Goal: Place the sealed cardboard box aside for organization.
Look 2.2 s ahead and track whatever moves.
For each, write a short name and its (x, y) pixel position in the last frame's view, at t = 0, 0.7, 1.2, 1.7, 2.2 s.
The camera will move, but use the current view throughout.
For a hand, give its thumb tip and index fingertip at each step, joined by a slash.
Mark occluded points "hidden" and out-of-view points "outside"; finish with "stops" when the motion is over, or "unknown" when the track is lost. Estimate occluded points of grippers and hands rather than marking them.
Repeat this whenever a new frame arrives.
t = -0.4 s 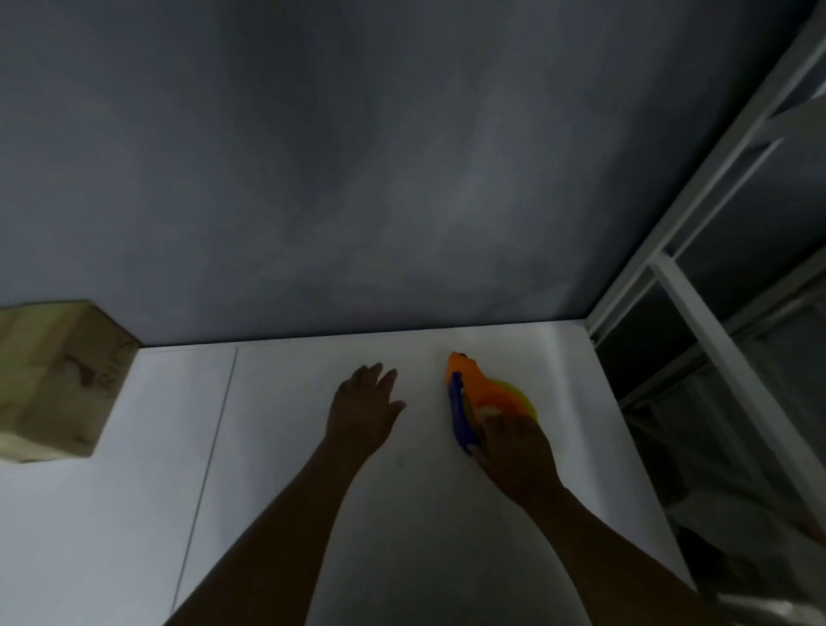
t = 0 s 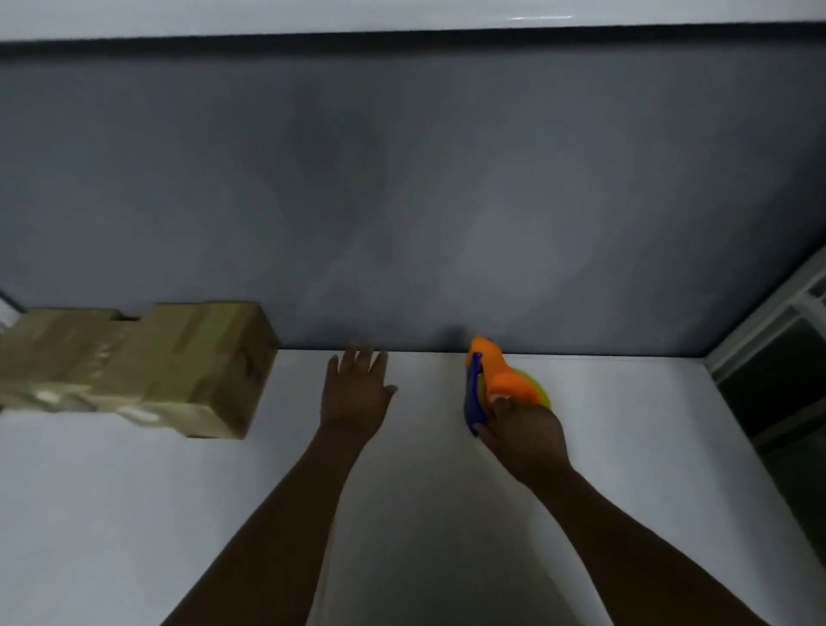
orange and blue tape dispenser: (499, 386) (251, 382) (218, 359) (237, 375) (238, 364)
left hand: (394, 383)/(379, 350) (200, 390)/(197, 386) (184, 388)/(203, 359) (171, 395)/(196, 352) (179, 396)/(200, 359)
right hand: (477, 426)/(496, 395) (266, 413)/(286, 387) (234, 395)/(254, 345) (252, 450)/(271, 403) (255, 453)/(274, 397)

